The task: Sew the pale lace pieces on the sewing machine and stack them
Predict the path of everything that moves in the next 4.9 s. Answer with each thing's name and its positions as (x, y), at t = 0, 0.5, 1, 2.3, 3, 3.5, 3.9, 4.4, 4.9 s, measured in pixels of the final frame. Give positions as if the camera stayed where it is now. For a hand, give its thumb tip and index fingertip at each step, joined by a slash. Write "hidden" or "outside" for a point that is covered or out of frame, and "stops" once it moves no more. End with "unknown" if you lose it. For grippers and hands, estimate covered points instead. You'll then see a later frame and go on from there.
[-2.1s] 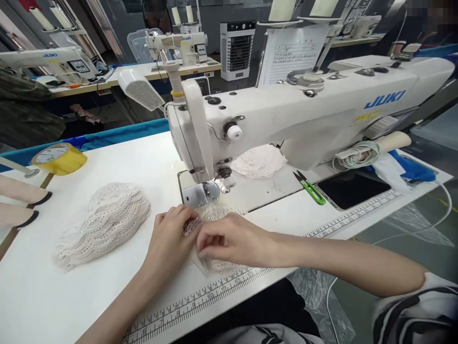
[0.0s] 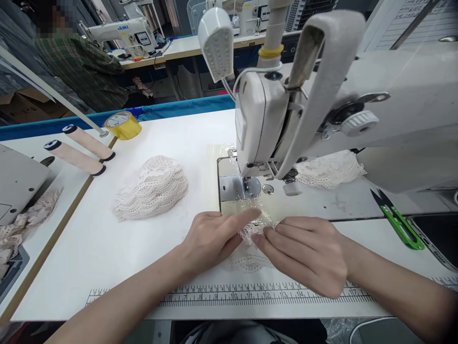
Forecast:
pale lace piece: (252, 247) (255, 256) (261, 238) (257, 237) (256, 219) (256, 218) (256, 215) (254, 210) (254, 199)
left hand: (239, 225)/(254, 218) (245, 234)/(258, 234) (247, 219)/(253, 209) (250, 223)/(254, 210) (251, 217)/(251, 199) (252, 216)/(250, 198) (252, 215)/(250, 196) (253, 230)/(248, 209) (240, 216)/(242, 218)
right hand: (265, 243)/(255, 246) (271, 257)/(258, 262) (255, 200)/(252, 202) (262, 211)/(248, 199) (267, 201)/(256, 187) (267, 199)/(257, 188) (268, 199)/(258, 187) (271, 209)/(269, 209) (274, 208)/(272, 216)

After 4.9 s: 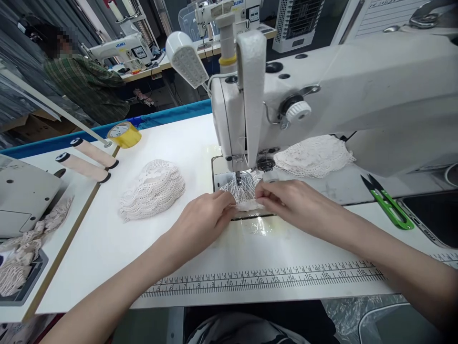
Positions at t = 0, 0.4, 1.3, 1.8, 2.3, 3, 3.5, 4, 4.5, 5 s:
pale lace piece: (244, 192) (246, 187) (243, 197) (243, 192) (243, 189) (242, 192) (241, 189) (237, 183) (238, 181) (234, 174)
left hand: (231, 208)/(234, 210) (239, 192)/(230, 204) (238, 213)/(246, 204) (236, 204)/(244, 195) (232, 195)/(242, 189) (236, 205)/(246, 198) (235, 204)/(245, 194) (235, 205)/(243, 195) (234, 202)/(242, 195) (234, 197)/(240, 188)
right hand: (262, 199)/(261, 206) (259, 183)/(255, 187) (262, 203)/(251, 207) (260, 193)/(249, 197) (256, 188)/(247, 188) (253, 196)/(246, 199) (252, 191)/(245, 194) (248, 192)/(246, 190) (249, 192)/(246, 189) (247, 190)/(246, 184)

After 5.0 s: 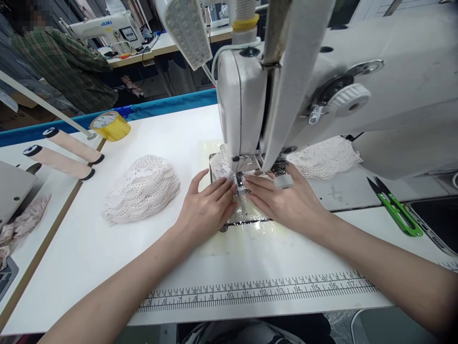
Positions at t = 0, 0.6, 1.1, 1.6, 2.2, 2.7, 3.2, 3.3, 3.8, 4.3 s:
pale lace piece: (235, 173) (233, 168) (246, 212) (248, 207) (245, 204) (239, 195) (244, 198) (243, 197) (241, 194) (240, 188)
left hand: (236, 199)/(241, 189) (234, 196)/(232, 178) (237, 202)/(244, 191) (244, 208)/(245, 190) (244, 208)/(245, 191) (239, 213)/(240, 211) (236, 217)/(246, 203) (236, 215)/(246, 202) (232, 206)/(242, 194) (237, 209)/(245, 198)
right hand: (250, 191)/(247, 185) (251, 190)/(255, 193) (262, 195)/(248, 196) (266, 192)/(253, 193) (262, 191)/(248, 185) (251, 217)/(248, 203) (261, 203)/(250, 210) (261, 203)/(249, 209) (258, 198)/(245, 201) (258, 197)/(244, 197)

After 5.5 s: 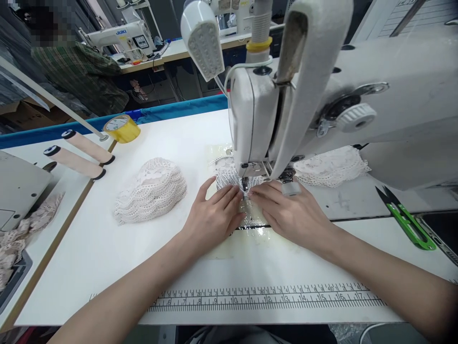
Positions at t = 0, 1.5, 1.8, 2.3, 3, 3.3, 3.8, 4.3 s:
pale lace piece: (238, 182) (211, 228) (213, 241) (226, 249) (221, 242) (224, 243) (251, 233) (262, 252)
left hand: (244, 210)/(247, 196) (213, 196)/(211, 193) (227, 208)/(219, 214) (240, 217)/(233, 215) (230, 215)/(233, 209) (224, 217)/(237, 207) (228, 218)/(235, 209) (248, 228)/(238, 213)
right hand: (265, 200)/(251, 196) (266, 200)/(253, 203) (243, 220)/(237, 207) (248, 213)/(251, 223) (269, 193)/(268, 196) (247, 219)/(238, 205) (268, 202)/(256, 198) (246, 218)/(245, 222)

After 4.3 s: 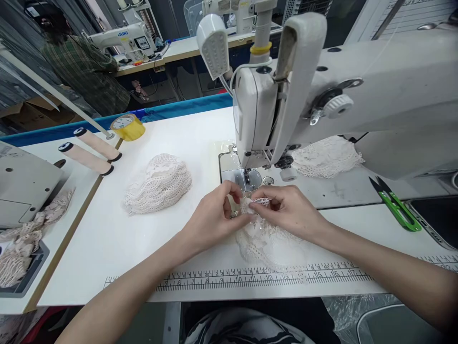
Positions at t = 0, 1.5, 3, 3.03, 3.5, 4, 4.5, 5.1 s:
pale lace piece: (265, 234) (267, 233) (281, 235) (280, 235) (270, 220) (270, 209) (268, 208) (267, 200)
left hand: (252, 214)/(242, 201) (240, 205)/(244, 210) (248, 208)/(249, 211) (247, 205)/(248, 206) (254, 214)/(256, 199) (252, 210)/(252, 193) (253, 208)/(252, 192) (254, 204)/(253, 186)
right hand: (249, 204)/(249, 209) (258, 208)/(249, 201) (263, 197)/(261, 203) (261, 194)/(259, 201) (269, 189)/(256, 188) (258, 188)/(259, 181) (260, 186)/(261, 180) (270, 182)/(261, 175)

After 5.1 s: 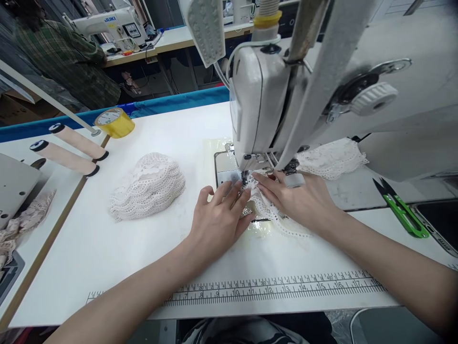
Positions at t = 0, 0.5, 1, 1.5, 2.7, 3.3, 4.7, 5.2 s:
pale lace piece: (266, 204) (259, 193) (258, 191) (257, 194) (254, 189) (248, 186) (240, 198) (233, 187)
left hand: (252, 210)/(251, 190) (243, 205)/(254, 194) (243, 186)/(248, 193) (249, 212)/(254, 203) (247, 204)/(249, 196) (245, 198)/(248, 189) (223, 190)/(226, 175) (249, 211)/(251, 193)
right hand: (269, 185)/(259, 176) (265, 197)/(255, 191) (259, 190)/(256, 188) (265, 198)/(255, 199) (256, 197)/(251, 189) (257, 192)/(251, 183) (281, 190)/(257, 192) (276, 196)/(256, 201)

